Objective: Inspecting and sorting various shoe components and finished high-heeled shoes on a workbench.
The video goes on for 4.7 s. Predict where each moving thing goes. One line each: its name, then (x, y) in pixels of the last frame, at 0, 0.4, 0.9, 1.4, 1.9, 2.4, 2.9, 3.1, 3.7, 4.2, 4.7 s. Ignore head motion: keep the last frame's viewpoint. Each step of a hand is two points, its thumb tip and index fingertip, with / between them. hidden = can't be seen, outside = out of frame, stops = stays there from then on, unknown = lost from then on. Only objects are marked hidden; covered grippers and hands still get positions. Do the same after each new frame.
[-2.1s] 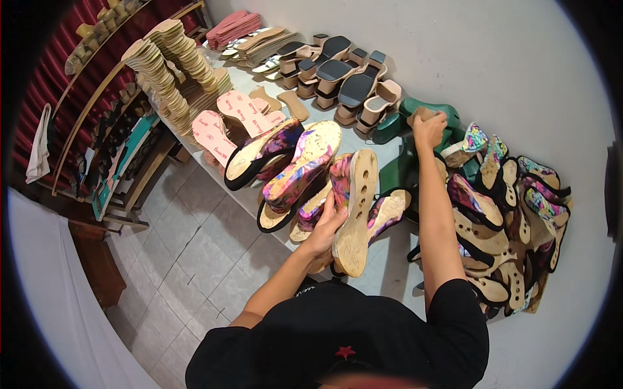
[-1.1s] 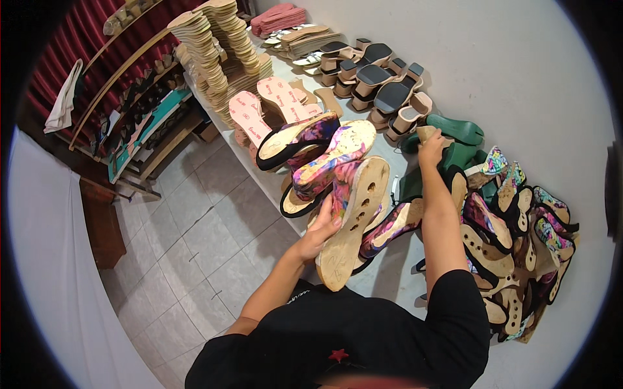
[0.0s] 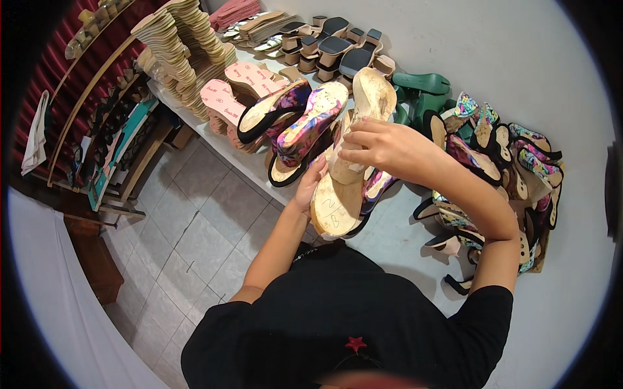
floral wedge sole with drilled holes: (335, 199) (335, 206) (352, 207) (376, 189) (397, 175) (360, 162) (327, 170) (324, 167) (321, 165) (321, 166) (321, 170)
plain wooden wedge sole: (364, 119) (357, 140) (379, 164) (403, 160) (415, 150) (382, 131) (347, 133) stops
left hand: (324, 155)/(355, 154) (341, 179)/(353, 157) (360, 189)/(376, 169) (386, 196)/(385, 164) (380, 188)/(377, 160) (291, 190)/(298, 192) (319, 189)/(308, 175) (320, 187)/(311, 172) stops
right hand: (369, 160)/(350, 154) (368, 190)/(348, 184) (383, 207)/(384, 153) (426, 171)/(397, 166) (442, 175)/(416, 160) (401, 116)/(376, 128) (353, 117)/(351, 127) (351, 117)/(347, 128) (348, 118)/(343, 128) (350, 115)/(349, 131) (345, 125)/(346, 138)

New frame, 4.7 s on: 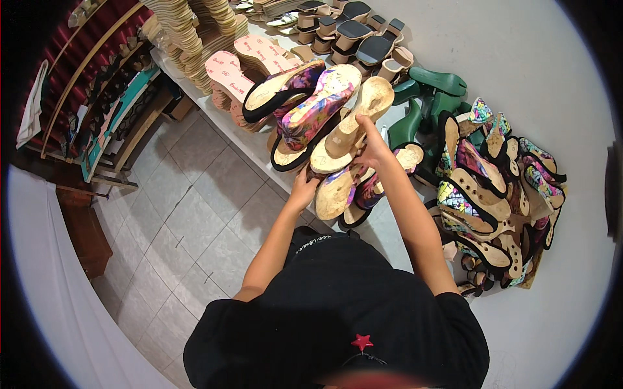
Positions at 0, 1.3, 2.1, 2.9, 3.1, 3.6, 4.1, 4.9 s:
pink floral wedge with black trim: (482, 168) (482, 168) (482, 168) (474, 160) (472, 162) (535, 189) (527, 220) (508, 202)
floral wedge with black trim: (511, 156) (511, 156) (511, 156) (511, 156) (511, 156) (511, 156) (513, 158) (480, 208)
left hand: (320, 176)/(317, 161) (309, 182)/(300, 174) (377, 197)/(377, 204) (437, 200)/(436, 198) (451, 177)/(449, 170) (496, 167)/(491, 156) (509, 175)/(506, 156) (464, 241)/(472, 208)
right hand: (359, 114)/(356, 127) (361, 116)/(367, 130) (432, 211)/(433, 206) (474, 178)/(486, 161) (476, 177)/(487, 161) (521, 202)/(529, 206) (521, 230)/(517, 225) (505, 236)/(502, 199)

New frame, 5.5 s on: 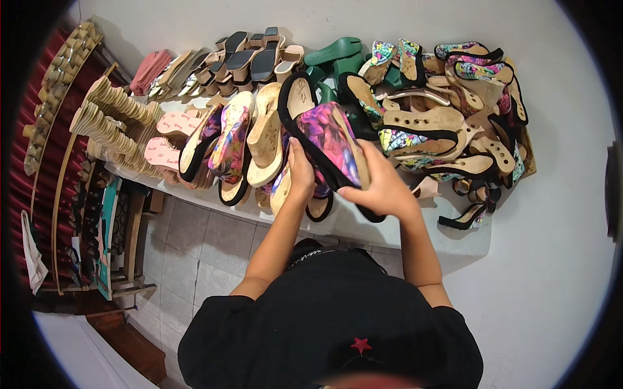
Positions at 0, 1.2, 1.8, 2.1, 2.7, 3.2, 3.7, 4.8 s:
pink floral wedge with black trim: (333, 151) (372, 170) (291, 195) (287, 195) (294, 190) (296, 189) (301, 189) (290, 189)
floral wedge with black trim: (301, 105) (361, 114) (299, 135) (301, 134) (307, 130) (305, 134) (308, 135) (309, 139)
stacked pair of purple floral wedges: (320, 199) (320, 199) (320, 199) (320, 199) (320, 199) (320, 199) (320, 199) (328, 166)
left hand: (291, 138)/(313, 133) (307, 156)/(320, 154) (269, 201)/(271, 176) (271, 194)/(277, 175) (275, 189)/(281, 172) (273, 191)/(279, 174) (300, 210)/(285, 192) (300, 206)/(289, 187)
right hand: (343, 191)/(359, 138) (381, 141)/(362, 145) (298, 164)/(286, 170) (291, 169)/(288, 169) (298, 162)/(293, 164) (297, 161)/(287, 172) (308, 160)/(295, 166) (328, 154)/(318, 160)

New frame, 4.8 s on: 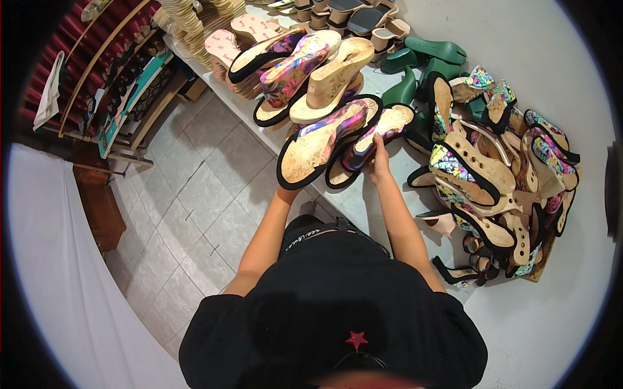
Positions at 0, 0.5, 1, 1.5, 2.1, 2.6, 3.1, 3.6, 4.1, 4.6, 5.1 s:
floral wedge with black trim: (368, 109) (367, 108) (370, 109) (370, 109) (367, 110) (347, 140) (344, 138) (342, 136) (364, 117) stops
stacked pair of purple floral wedges: (372, 143) (367, 144) (371, 143) (372, 143) (361, 146) (363, 155) (363, 155) (363, 155) (363, 155) (370, 146) (369, 146)
left hand: (323, 164)/(323, 140) (317, 169)/(313, 151) (329, 184)/(322, 174) (333, 187)/(326, 172) (320, 163)/(304, 139) (322, 158)/(319, 135) (331, 157)/(324, 134) (326, 158)/(318, 141) (328, 157)/(322, 139) (323, 167)/(319, 152) (320, 183)/(319, 176)
right hand: (377, 132)/(365, 133) (369, 133)/(363, 144) (394, 122)/(384, 119) (394, 125)/(387, 121) (369, 133)/(393, 110) (347, 131)/(346, 91) (346, 127)/(348, 94) (348, 123)/(350, 93) (398, 113)/(415, 110) (385, 133)/(389, 130) (387, 128)/(392, 126)

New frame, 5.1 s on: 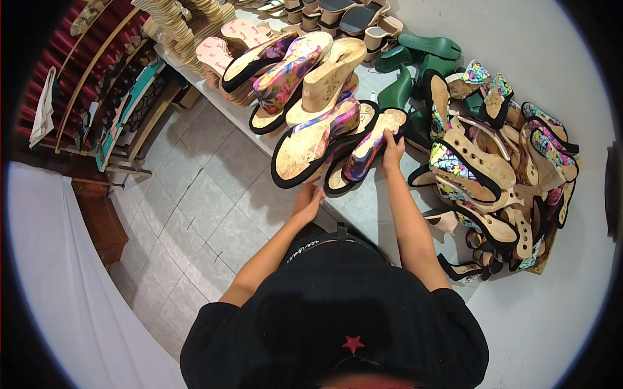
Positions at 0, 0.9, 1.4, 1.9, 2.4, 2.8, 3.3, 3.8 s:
floral wedge with black trim: (363, 119) (363, 119) (363, 119) (363, 119) (345, 144) (339, 145) (334, 147) hidden
stacked pair of purple floral wedges: (369, 149) (369, 150) (373, 155) (372, 151) (359, 160) stops
left hand: (320, 187)/(319, 180) (336, 203)/(334, 187) (334, 198)/(335, 185) (312, 204)/(298, 186) (330, 184)/(320, 159) (328, 169)/(322, 148) (325, 175)/(320, 151) (327, 154)/(318, 131)
right hand: (386, 129)/(390, 126) (394, 123)/(392, 134) (409, 132)/(402, 141) (406, 132)/(401, 141) (345, 147)/(344, 95) (343, 142)/(316, 110) (341, 141)/(315, 113) (340, 132)/(321, 105)

